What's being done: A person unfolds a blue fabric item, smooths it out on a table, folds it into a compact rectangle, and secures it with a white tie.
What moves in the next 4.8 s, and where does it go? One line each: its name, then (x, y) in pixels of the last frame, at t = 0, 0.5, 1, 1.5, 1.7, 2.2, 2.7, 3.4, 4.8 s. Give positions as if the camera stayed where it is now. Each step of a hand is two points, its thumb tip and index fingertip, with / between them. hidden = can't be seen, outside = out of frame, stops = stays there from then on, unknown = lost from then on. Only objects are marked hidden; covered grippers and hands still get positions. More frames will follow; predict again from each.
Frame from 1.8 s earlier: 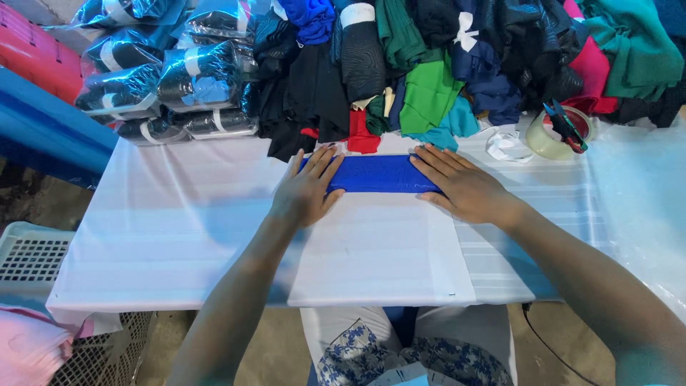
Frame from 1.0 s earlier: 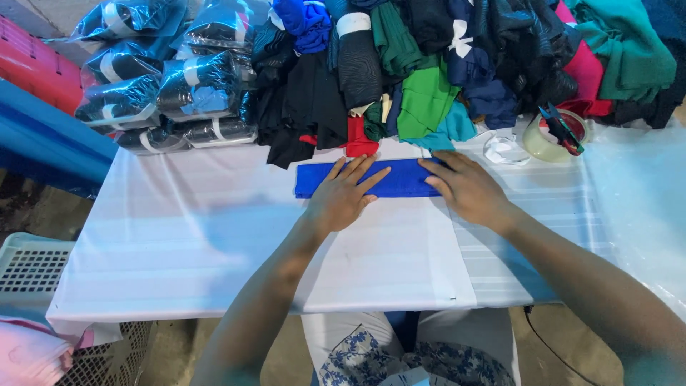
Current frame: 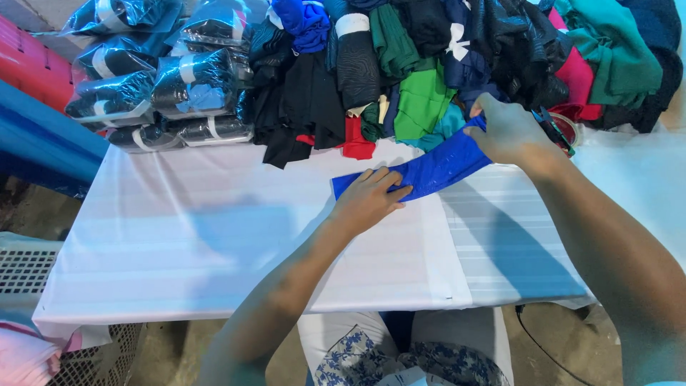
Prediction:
blue textured fabric: (420, 175) (410, 177) (419, 168) (425, 168) (419, 171) (396, 185) (386, 176) (383, 181) (404, 188)
left hand: (405, 205)/(410, 190) (399, 193)/(404, 177) (398, 193)/(416, 176) (450, 199)/(412, 154) (454, 203)/(414, 157) (381, 160)/(361, 133) (366, 159)/(378, 143) (359, 161)/(359, 161) (408, 211)/(406, 148)
right hand: (470, 128)/(474, 116) (398, 125)/(394, 112) (449, 106)/(443, 95) (445, 127)/(450, 103) (428, 129)/(427, 110) (388, 150)/(386, 135) (397, 162)/(393, 143) (392, 160)/(383, 149) (405, 155)/(395, 138)

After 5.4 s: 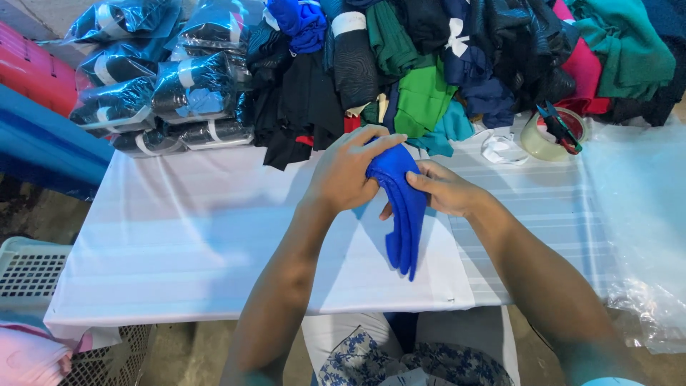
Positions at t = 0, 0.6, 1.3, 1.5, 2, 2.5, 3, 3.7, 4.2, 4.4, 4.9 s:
blue textured fabric: (402, 193) (408, 166) (398, 169) (396, 171) (407, 188) (387, 183) (383, 185) (399, 189) (395, 178) (400, 174) (396, 180)
left hand: (382, 172)/(402, 137) (396, 194)/(403, 171) (377, 160)/(397, 161) (396, 186)/(391, 156) (398, 204)/(405, 169) (369, 158)/(369, 151) (360, 155)/(358, 143) (380, 166)/(373, 167) (367, 160)/(363, 163) (369, 157)/(365, 162) (358, 153)/(367, 164)
right hand: (401, 177)/(380, 183) (409, 170)/(408, 148) (392, 162)/(397, 152) (403, 154)/(394, 156) (426, 137)/(422, 159) (385, 172)/(394, 171) (376, 183)/(387, 169) (411, 153)/(414, 156) (431, 140)/(431, 155) (432, 136)/(432, 146) (432, 140)/(428, 158)

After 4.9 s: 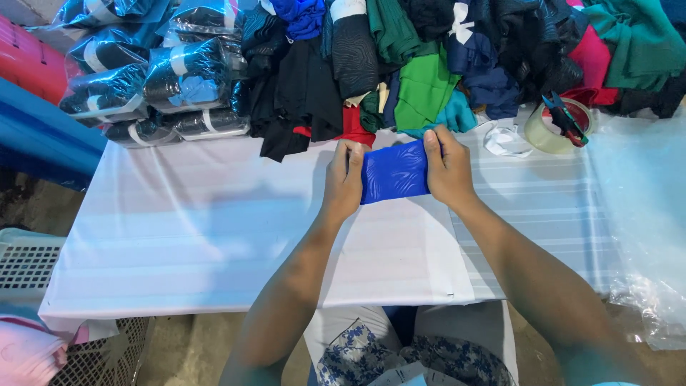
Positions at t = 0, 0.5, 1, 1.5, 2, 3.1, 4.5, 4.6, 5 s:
blue textured fabric: (396, 173) (402, 165) (406, 167) (407, 169) (390, 168) (386, 182) (412, 164) (413, 164) (407, 163)
left hand: (356, 144)/(365, 156) (379, 192)/(368, 135) (387, 188)/(372, 140) (392, 178)/(385, 159) (375, 166)/(373, 149) (360, 147)/(355, 132) (417, 188)/(415, 173) (420, 189)/(417, 174) (411, 184)/(409, 168)
right hand: (433, 132)/(428, 150) (440, 128)/(431, 146) (447, 131)/(440, 135) (435, 181)/(446, 149) (394, 190)/(414, 153) (388, 195)/(389, 165) (431, 124)/(433, 141) (431, 123)/(434, 141) (446, 124)/(433, 135)

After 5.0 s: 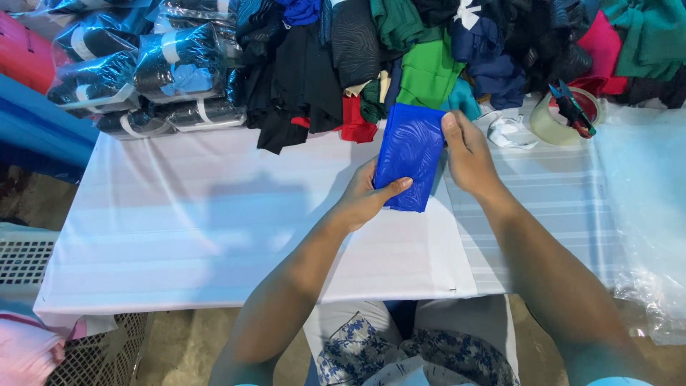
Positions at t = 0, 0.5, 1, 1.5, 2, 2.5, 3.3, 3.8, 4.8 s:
blue textured fabric: (409, 157) (399, 148) (406, 155) (392, 143) (378, 141) (391, 144) (397, 151) (391, 145) (395, 175)
white fabric tie: (512, 132) (502, 126) (443, 182) (431, 162) (420, 138) (436, 147) (431, 159) (426, 157) (396, 161)
left hand: (413, 178)/(412, 162) (396, 170)/(391, 148) (404, 179)/(404, 150) (394, 169)/(391, 146) (382, 160)/(371, 132) (392, 164)/(383, 134) (394, 176)/(401, 151) (390, 167)/(393, 143) (395, 166)/(383, 171)
right hand: (450, 116)/(436, 127) (499, 138)/(507, 134) (430, 163)/(417, 176) (431, 157)/(424, 169) (444, 127)/(444, 148) (462, 119)/(454, 132) (418, 160)/(422, 182) (424, 156)/(433, 173) (402, 157)/(410, 172)

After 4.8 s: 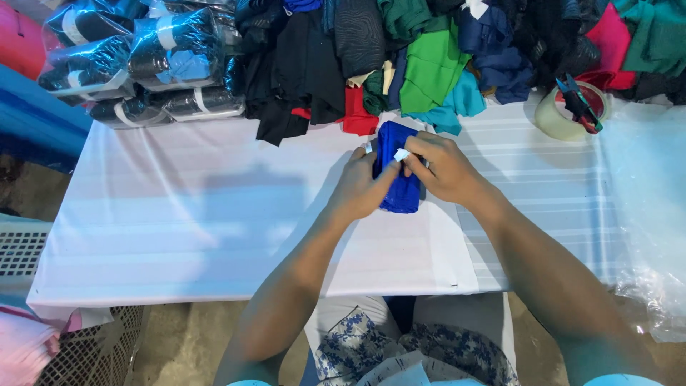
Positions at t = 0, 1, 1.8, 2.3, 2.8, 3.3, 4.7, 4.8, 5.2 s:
blue textured fabric: (399, 169) (398, 170) (391, 182) (396, 190) (401, 190) (405, 186) (397, 184) (392, 184) (390, 181)
white fabric tie: (401, 155) (397, 157) (402, 150) (401, 158) (392, 165) (392, 169) (387, 170) stops
left hand: (399, 160)/(386, 165) (385, 144)/(402, 145) (388, 144)/(396, 144) (407, 175)/(388, 146) (401, 164)/(394, 160) (402, 162)/(391, 167) (400, 162)/(389, 162) (399, 159)/(388, 160) (395, 157)/(385, 161)
right hand: (407, 151)/(415, 166) (401, 155)/(409, 168) (406, 145)/(400, 159) (398, 151)/(395, 153) (395, 150)/(397, 147) (405, 169)/(405, 155) (400, 167)/(399, 167) (401, 165)/(401, 171) (398, 167)/(400, 174)

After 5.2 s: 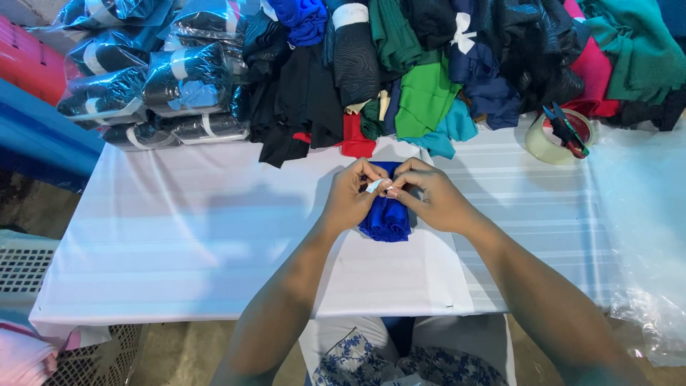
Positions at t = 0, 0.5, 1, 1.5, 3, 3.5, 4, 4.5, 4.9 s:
blue textured fabric: (386, 203) (383, 189) (385, 187) (385, 192) (390, 200) (391, 200) (385, 196) stops
white fabric tie: (381, 187) (383, 179) (374, 180) (382, 179) (391, 181) (394, 180) (387, 179) stops
left hand: (390, 180)/(381, 183) (371, 165)/(362, 177) (369, 169)/(360, 180) (386, 171)/(377, 180) (391, 183)/(376, 184) (390, 180)/(376, 186) (376, 175)/(369, 179) (380, 171)/(370, 178) (382, 172)/(371, 180)
right hand: (393, 189)/(395, 196) (405, 183)/(416, 191) (396, 175)/(395, 190) (398, 166)/(393, 180) (399, 166)/(391, 174) (406, 158)/(401, 169) (388, 194)/(388, 178) (393, 184)/(391, 179) (397, 182)/(397, 177)

